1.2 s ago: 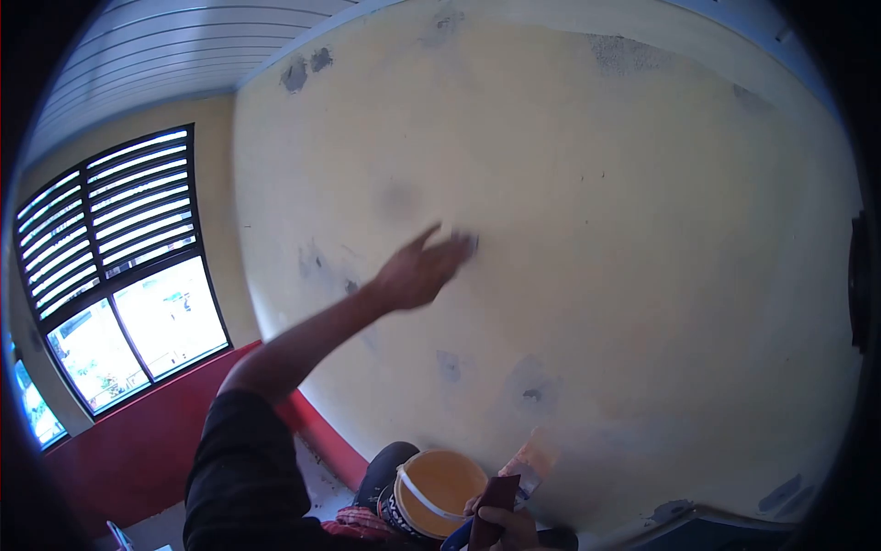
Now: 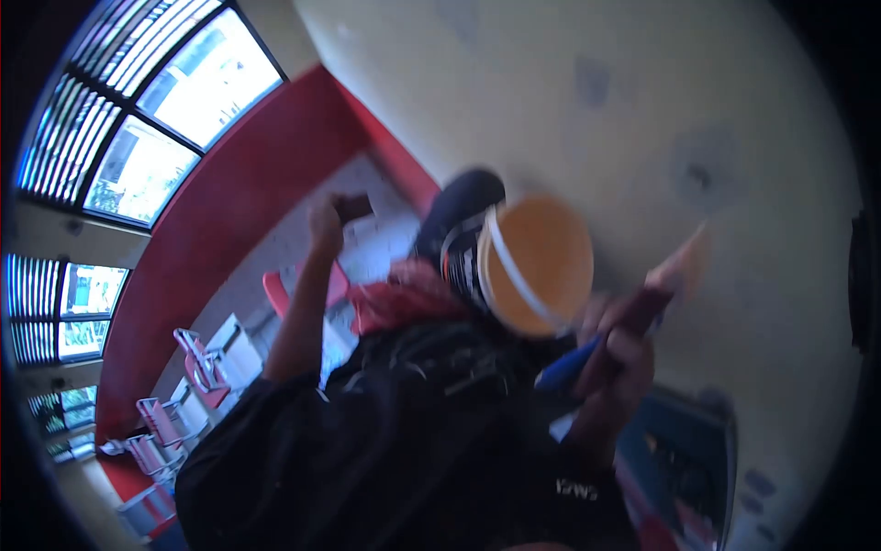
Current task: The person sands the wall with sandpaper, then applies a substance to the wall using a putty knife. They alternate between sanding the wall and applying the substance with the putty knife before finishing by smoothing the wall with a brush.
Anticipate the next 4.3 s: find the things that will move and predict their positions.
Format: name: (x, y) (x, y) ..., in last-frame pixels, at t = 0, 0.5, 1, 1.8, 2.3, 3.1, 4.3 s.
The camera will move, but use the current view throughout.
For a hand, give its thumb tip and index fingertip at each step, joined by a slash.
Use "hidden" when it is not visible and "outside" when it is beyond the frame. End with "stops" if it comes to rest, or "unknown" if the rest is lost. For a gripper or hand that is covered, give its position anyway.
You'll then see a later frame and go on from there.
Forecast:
paint bucket with white handle: (523, 266) (533, 275) (533, 273) (544, 232) (526, 281) (559, 335) (383, 216)
blue-handled paintbrush: (647, 303) (645, 324) (646, 324) (648, 321) (633, 331) (652, 376) (617, 329)
small dark red sandpaper piece: (354, 208) (405, 251) (402, 265) (517, 365) hidden hidden hidden
long dark red sandpaper piece: (622, 337) (614, 358) (612, 355) (594, 336) (375, 276) (513, 372) (397, 215)
left hand: (334, 197)/(344, 193) (438, 266)/(433, 244) (418, 213)/(410, 226) (586, 324)/(571, 307) (397, 255)/(395, 248) (511, 398)/(511, 367) (430, 203)/(424, 190)
right hand: (613, 343)/(610, 315) (611, 358)/(603, 341) (611, 352)/(602, 331) (590, 348)/(596, 300) (616, 330)/(615, 345) (630, 373)/(626, 368) (600, 360)/(617, 343)

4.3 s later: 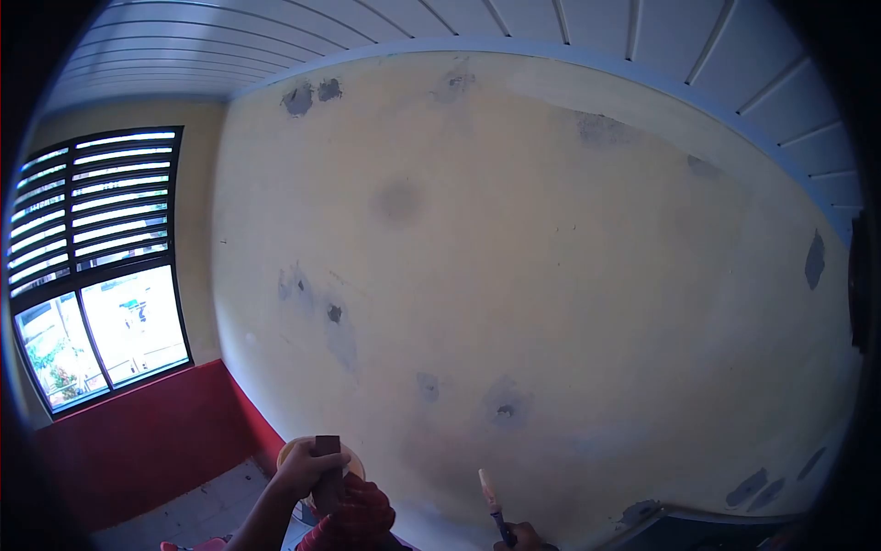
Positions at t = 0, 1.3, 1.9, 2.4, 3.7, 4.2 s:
paint bucket with white handle: (319, 468) (360, 351) (402, 356) (388, 348) (357, 336) (316, 348)
blue-handled paintbrush: (497, 515) (445, 317) (394, 388) (414, 351) (439, 374) (418, 157)
long dark red sandpaper piece: (328, 468) (339, 358) (382, 362) (368, 354) (341, 343) (305, 350)
left hand: (346, 459)/(340, 456) (343, 368)/(343, 359) (387, 373)/(375, 360) (367, 363)/(367, 356) (340, 350)/(340, 346) (305, 357)/(314, 359)
right hand: (496, 537)/(504, 524) (478, 319)/(480, 305) (396, 387)/(392, 387) (437, 346)/(434, 347) (484, 367)/(483, 367) (471, 142)/(468, 144)

